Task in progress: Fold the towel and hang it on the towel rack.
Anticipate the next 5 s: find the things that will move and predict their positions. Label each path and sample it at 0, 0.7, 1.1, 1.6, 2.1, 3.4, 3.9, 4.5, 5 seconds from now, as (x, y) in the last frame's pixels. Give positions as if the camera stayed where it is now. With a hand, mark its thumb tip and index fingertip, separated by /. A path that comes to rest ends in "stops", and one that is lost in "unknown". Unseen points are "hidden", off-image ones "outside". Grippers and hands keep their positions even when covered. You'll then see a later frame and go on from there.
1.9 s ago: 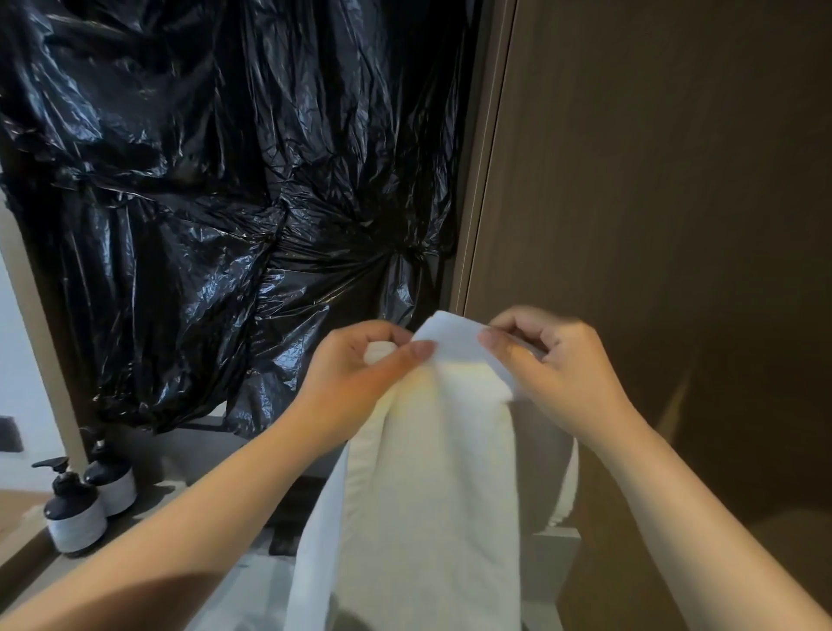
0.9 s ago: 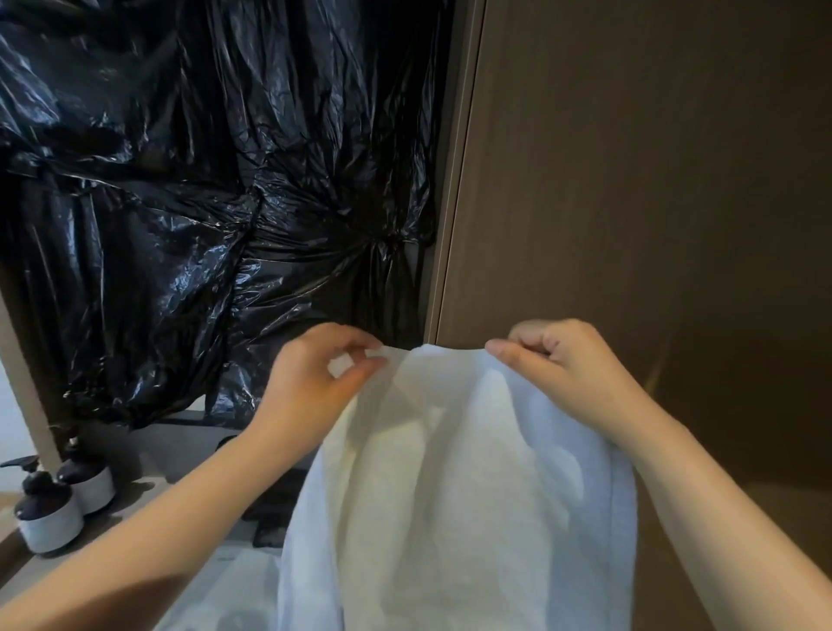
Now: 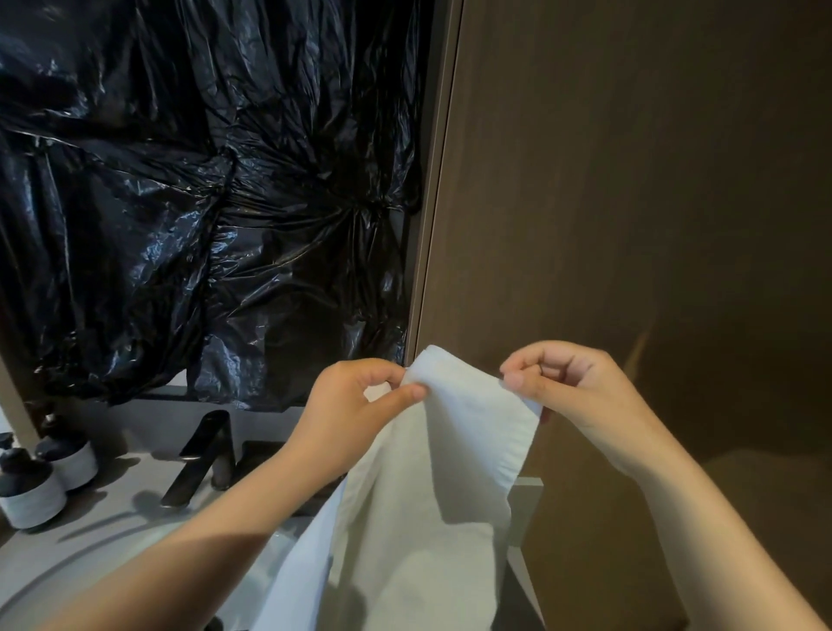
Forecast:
white towel: (416, 514) (506, 524) (467, 597) outside outside outside outside (367, 607) (397, 531)
left hand: (422, 384)/(416, 398) (526, 378)/(517, 388) (443, 476)/(452, 455) (396, 529)/(387, 526) (397, 546)/(405, 545) (415, 557)/(426, 550) (405, 549)/(416, 540) (368, 459)/(384, 451) (377, 374)/(394, 366)
right hand: (504, 373)/(498, 374) (615, 354)/(594, 358) (542, 459)/(526, 465) (480, 521)/(465, 503) (454, 554)/(460, 553) (422, 545)/(421, 552) (430, 532)/(423, 536) (467, 525)/(469, 532) (521, 468)/(545, 494)

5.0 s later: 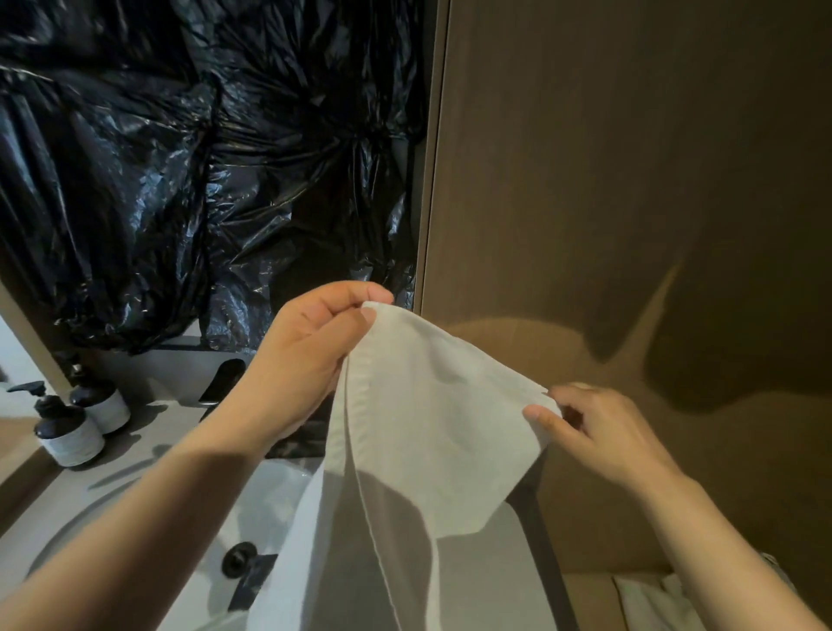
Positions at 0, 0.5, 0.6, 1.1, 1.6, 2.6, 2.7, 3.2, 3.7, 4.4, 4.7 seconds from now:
white towel: (403, 468) (405, 442) (406, 447) (433, 385) (485, 337) (485, 414) (496, 434) (477, 490) (481, 512) (479, 457) (498, 421)
left hand: (375, 312)/(394, 304) (364, 283)/(383, 279) (367, 284)/(385, 281) (338, 201)/(360, 195) (343, 139)/(363, 135) (468, 277)/(466, 254) (471, 307)/(468, 283) (474, 387)/(462, 358) (466, 419)/(463, 411) (420, 413)/(396, 441) (391, 405)/(386, 419)
right hand: (533, 409)/(557, 435) (549, 456)/(569, 478) (550, 463)/(571, 483) (602, 331)/(614, 344) (710, 175)/(723, 195) (528, 291)/(521, 261) (516, 313)/(507, 286) (499, 383)/(500, 400) (482, 375)/(487, 400) (597, 243)/(587, 267) (630, 192)/(615, 207)

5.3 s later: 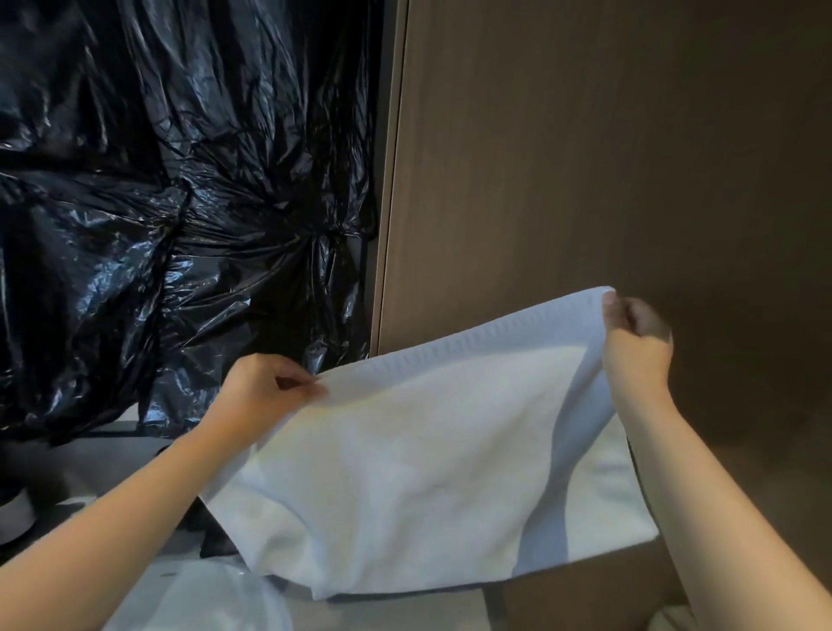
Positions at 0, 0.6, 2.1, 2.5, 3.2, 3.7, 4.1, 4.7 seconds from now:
white towel: (442, 468) (410, 507) (388, 563) (388, 537) (382, 561) (373, 565) (383, 561) (418, 548)
left hand: (320, 392)/(318, 391) (342, 417)/(341, 426) (355, 475)/(354, 463) (317, 451)/(306, 442) (364, 430)/(359, 425) (358, 439)/(353, 429) (363, 466)/(358, 464) (393, 500)/(386, 510)
right hand: (613, 292)/(601, 313) (588, 387)/(589, 403) (428, 432)/(432, 452) (456, 411)/(464, 437) (434, 443)/(431, 438) (405, 429)/(395, 451) (416, 413)/(399, 422) (463, 381)/(458, 406)

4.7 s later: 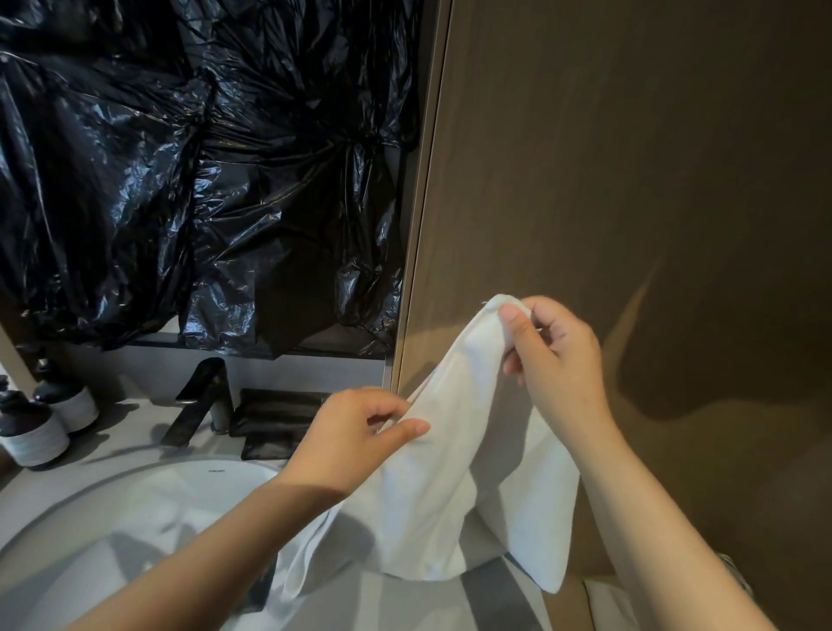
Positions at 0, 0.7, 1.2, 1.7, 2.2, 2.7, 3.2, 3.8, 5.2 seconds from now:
white towel: (449, 468) (497, 418) (496, 372) (455, 379) (412, 412) (396, 441) (363, 472) (359, 485) (366, 484)
left hand: (425, 422)/(417, 431) (340, 420)/(333, 431) (339, 212)/(342, 204) (333, 208)/(333, 194) (325, 240)/(325, 232) (314, 278)/(322, 276) (320, 344)/(322, 343) (328, 352)/(330, 353) (292, 339)/(302, 336)
right hand: (509, 305)/(501, 331) (616, 237)/(594, 262) (699, 205)/(689, 221) (638, 273)/(652, 279) (575, 351)/(583, 346) (553, 390)/(561, 386) (496, 522)/(499, 519) (481, 568)/(478, 570) (529, 476)/(525, 472)

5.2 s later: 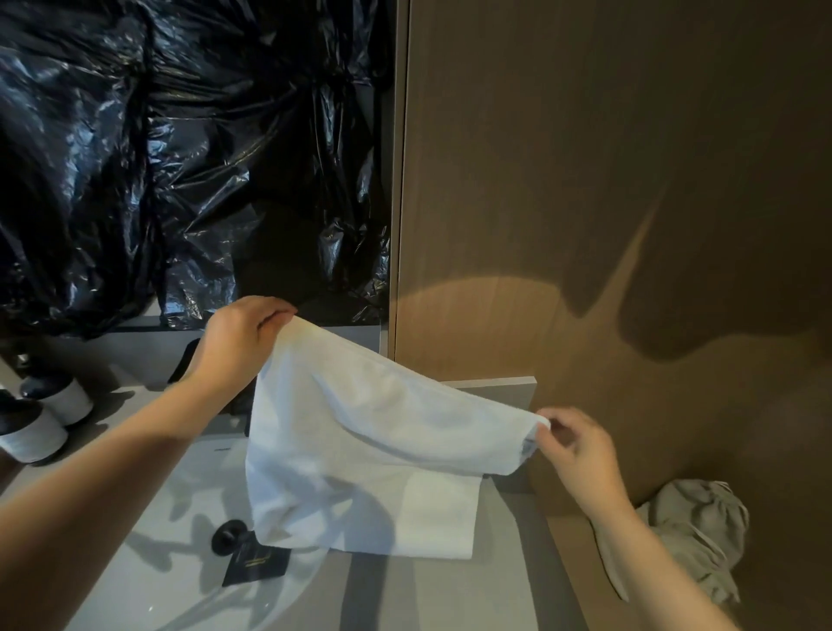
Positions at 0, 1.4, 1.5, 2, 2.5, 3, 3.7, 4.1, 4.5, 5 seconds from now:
white towel: (370, 449) (456, 378) (459, 385) (433, 450) (437, 489) (424, 496) (413, 483) (411, 485) (414, 488) (369, 451)
left hand: (278, 310)/(289, 306) (310, 192)/(318, 183) (334, 202)/(340, 191) (417, 291)/(423, 287) (413, 412)/(419, 409) (386, 398)/(403, 397) (380, 408)/(391, 395) (386, 408)/(407, 394) (397, 426)/(399, 402) (339, 348)/(351, 322)
right hand: (534, 427)/(530, 423) (627, 236)/(626, 228) (619, 243)/(609, 235) (503, 309)/(488, 282) (461, 389)/(448, 362) (449, 407)/(430, 378) (413, 414)/(418, 398) (414, 407)/(408, 397) (417, 400)/(407, 392) (472, 361)/(472, 348)

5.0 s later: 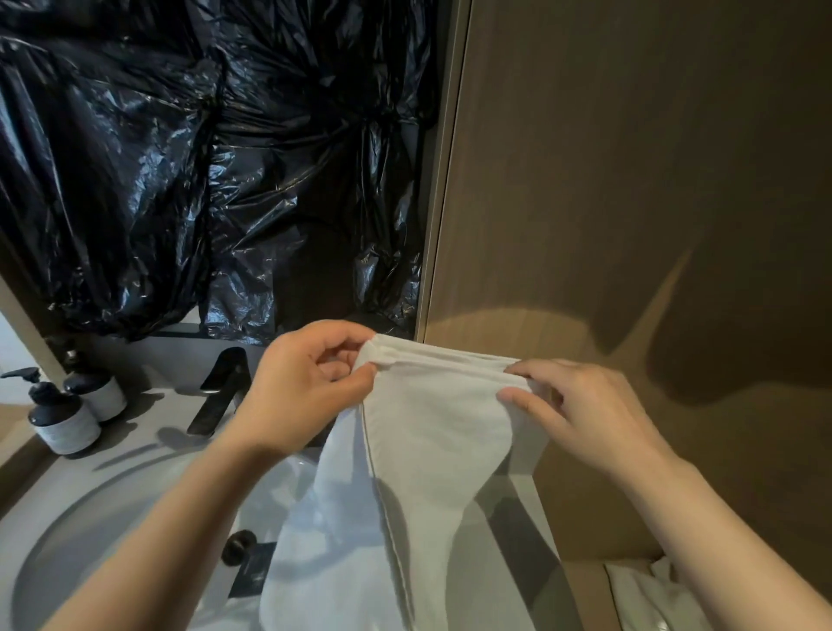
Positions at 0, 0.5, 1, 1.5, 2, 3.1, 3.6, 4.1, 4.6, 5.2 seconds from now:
white towel: (397, 475) (401, 393) (372, 430) (355, 473) (409, 622) outside outside outside outside (456, 624)
left hand: (373, 370)/(387, 347) (415, 262)/(434, 228) (366, 283)/(386, 283) (352, 361)/(336, 389) (429, 440)/(410, 465) (586, 588)/(579, 569) (398, 605)/(397, 580) outside outside outside
right hand: (500, 393)/(500, 379) (518, 280)/(541, 229) (427, 252)/(440, 269) (468, 275)/(470, 318) (583, 430)/(581, 497) outside (512, 604)/(502, 594) outside (432, 596)/(435, 625) (421, 577)/(421, 598)

